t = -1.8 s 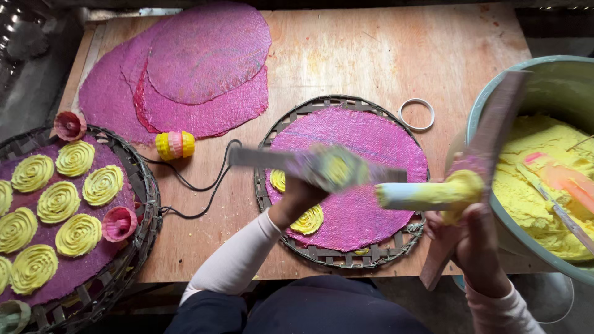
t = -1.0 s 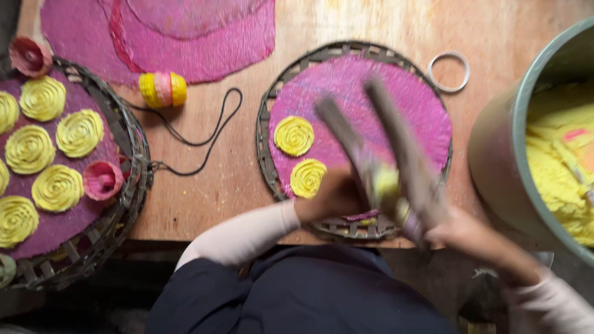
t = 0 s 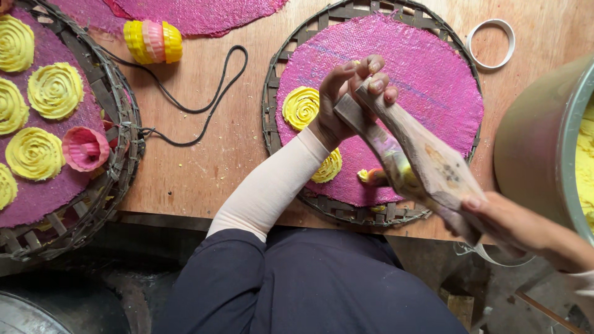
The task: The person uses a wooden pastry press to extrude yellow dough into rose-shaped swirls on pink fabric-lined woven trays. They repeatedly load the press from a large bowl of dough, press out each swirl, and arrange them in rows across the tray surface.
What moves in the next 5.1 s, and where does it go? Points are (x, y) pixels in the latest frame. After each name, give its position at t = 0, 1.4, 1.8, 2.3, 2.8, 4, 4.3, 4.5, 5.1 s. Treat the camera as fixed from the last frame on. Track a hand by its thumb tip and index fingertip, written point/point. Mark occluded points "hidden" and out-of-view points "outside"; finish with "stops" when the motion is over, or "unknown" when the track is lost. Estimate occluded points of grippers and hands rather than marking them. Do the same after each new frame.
wooden press half with dough barrel and nozzle: (397, 169) (384, 171) (384, 180) (397, 172) (405, 151) (385, 121) (365, 117) (367, 116) (376, 114)
wooden press handle with white plunger: (436, 167) (430, 174) (439, 192) (442, 188) (443, 168) (428, 114) (400, 110) (401, 107) (420, 105)
left hand: (349, 64)/(372, 66) (297, 45)/(341, 35) (320, 86)/(341, 74) (399, 121)/(409, 114) (386, 146)/(380, 152) outside/(340, 8) (294, 13)/(309, 39) (296, 15)/(306, 40) outside/(300, 27)
right hand: (467, 199)/(446, 215) (463, 215)/(461, 205) (468, 230)/(471, 232) (461, 227)/(457, 214) (458, 209)/(455, 205) (460, 136)/(439, 163) (428, 123)/(429, 162) (430, 120)/(439, 158) (456, 121)/(471, 156)

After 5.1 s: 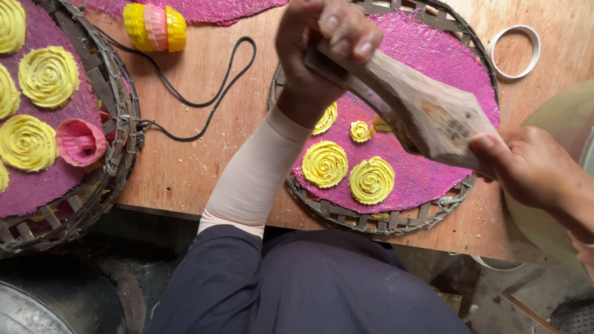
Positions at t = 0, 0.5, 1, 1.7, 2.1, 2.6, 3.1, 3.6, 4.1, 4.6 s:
wooden press half with dough barrel and nozzle: (394, 125) (394, 126) (373, 135) (400, 115) (397, 118) (412, 106) (413, 105) (390, 156) (450, 236) (477, 253)
wooden press handle with white plunger: (444, 121) (444, 121) (419, 131) (442, 117) (434, 122) (448, 108) (449, 104) (419, 167) outside outside
left hand: outside/(322, 30) outside/(322, 37) (281, 11)/(291, 51) outside/(353, 19) (397, 96)/(397, 93) (376, 104)/(364, 111) (357, 108)/(343, 98) (451, 201)/(476, 181) (450, 193)/(432, 193) (502, 280)/(558, 251)
right hand: (476, 135)/(486, 171) (476, 137)/(488, 174) (451, 147)/(466, 178) (461, 135)/(462, 159) (458, 140)/(457, 166) (470, 129)/(465, 158) (473, 126)/(467, 156) (529, 166)/(551, 142) (589, 225)/outside (531, 128)/(577, 94)

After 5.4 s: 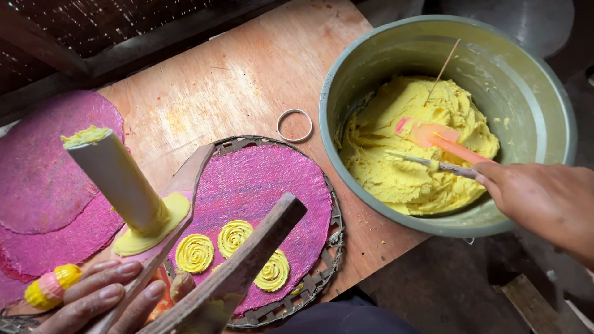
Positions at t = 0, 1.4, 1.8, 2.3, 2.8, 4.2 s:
wooden press half with dough barrel and nozzle: (221, 295) (204, 298) (209, 237) (256, 173) (226, 191) (225, 208)
wooden press handle with white plunger: (158, 232) (177, 217) (165, 211) (227, 160) (152, 186) (177, 195)
dough spreading knife: (445, 168) (371, 158) (399, 135) (316, 169) (274, 218) (296, 205)
left hand: (148, 302)/(147, 284) (201, 257)/(180, 240) (217, 196)/(193, 177) (282, 163)/(258, 149) (222, 171)/(197, 159) (260, 181)/(234, 172)
right hand: (487, 183)/(486, 176) (381, 168)/(383, 161) (445, 155)/(455, 148) (360, 202)/(348, 192) (353, 207)/(338, 183) (344, 232)/(337, 210)

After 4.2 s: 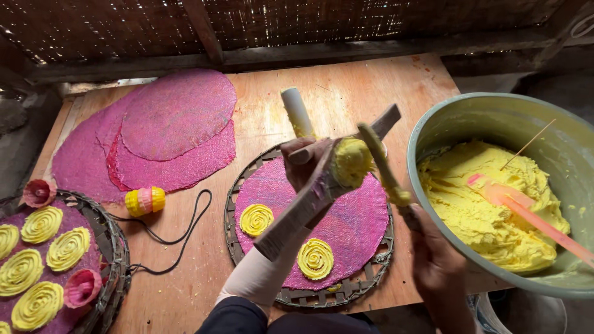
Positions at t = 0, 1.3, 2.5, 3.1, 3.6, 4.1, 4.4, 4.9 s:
wooden press half with dough barrel and nozzle: (338, 169) (280, 129) (311, 252) (314, 191) (277, 166) (263, 164) (244, 157) (252, 157)
wooden press handle with white plunger: (306, 144) (318, 148) (395, 237) (362, 170) (303, 141) (282, 145) (267, 141) (279, 142)
dough spreading knife: (394, 190) (492, 223) (488, 255) hidden hidden hidden hidden hidden
left hand: (376, 157)/(361, 142) (310, 140)/(296, 124) (324, 259)/(322, 244) (307, 216)/(301, 188) (169, 104)/(208, 79) (192, 122)/(207, 108) (159, 111)/(178, 93) (162, 107)/(177, 94)
right hand: (416, 238)/(419, 215) (526, 273)/(525, 249) (385, 282)/(407, 215) (379, 230)/(353, 216) (366, 163)/(362, 187) (324, 158)/(332, 184) (315, 156)/(321, 176) (329, 162)/(339, 173)

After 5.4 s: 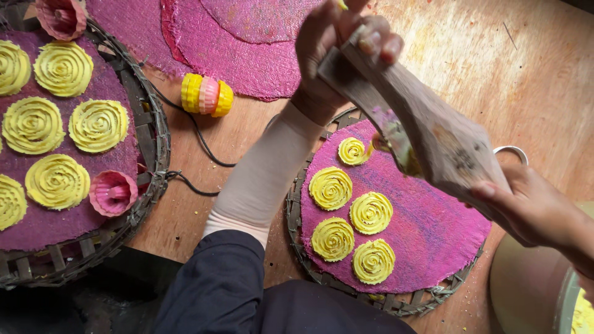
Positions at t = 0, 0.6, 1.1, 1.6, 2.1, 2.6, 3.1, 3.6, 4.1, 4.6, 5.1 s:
wooden press half with dough barrel and nozzle: (397, 141) (397, 150) (385, 142) (376, 140) (388, 139) (409, 141) (437, 172) (435, 173) (422, 183) (421, 178) (429, 190)
wooden press handle with white plunger: (453, 150) (445, 156) (430, 151) (418, 152) (432, 155) (455, 161) (484, 205) (483, 200) (462, 185) (462, 183) (472, 193)
left hand: (324, 1)/outside (333, 13)/(382, 1) (337, 24)/(361, 26) (357, 120)/(356, 118) (334, 162)/(338, 160) (335, 180)/(326, 163) (343, 190)/(330, 157) (369, 135)/(389, 75) (392, 64)/(409, 95) (390, 56)/(405, 86) (381, 57)/(395, 91)
right hand: (478, 188)/(470, 192) (464, 191)/(468, 203) (429, 205)/(432, 155) (418, 202)/(422, 159) (426, 205)/(430, 164) (445, 219)/(450, 184) (461, 257)/(468, 234) (471, 260)/(466, 239) (470, 203)/(455, 226) (474, 206)/(469, 228) (476, 214)/(480, 234)

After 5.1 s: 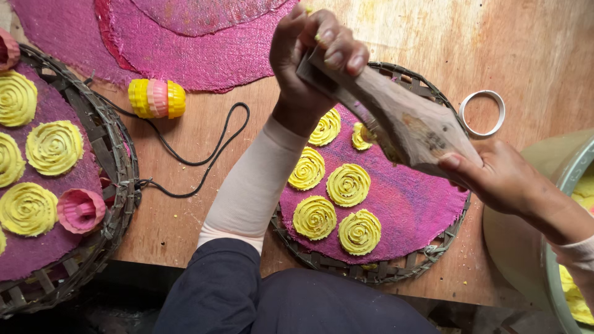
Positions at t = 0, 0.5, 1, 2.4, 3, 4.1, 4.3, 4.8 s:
wooden press half with dough barrel and nozzle: (385, 142) (380, 138) (396, 137) (411, 123) (261, 184) (202, 197) (199, 209) (168, 226)
wooden press handle with white plunger: (427, 135) (421, 131) (433, 133) (448, 129) (267, 163) (199, 181) (199, 193) (165, 213)
round woven tray with pink liner and dough swirls: (371, 174) (371, 174) (371, 174) (371, 174) (371, 174) (371, 174) (366, 186) (375, 185)
left hand: (294, 12)/(317, 45) (286, 8)/(308, 44) (319, 12)/(344, 50) (366, 153)/(361, 114) (291, 168)/(276, 142) (231, 175)/(214, 174) (230, 182)/(212, 180) (199, 207)/(179, 203)
right hand: (443, 158)/(456, 178) (440, 158)/(457, 168) (447, 161)/(460, 167) (465, 154)/(468, 172) (379, 141)/(374, 125) (462, 233)/(469, 219) (466, 227)/(454, 211) (433, 263)/(410, 231)

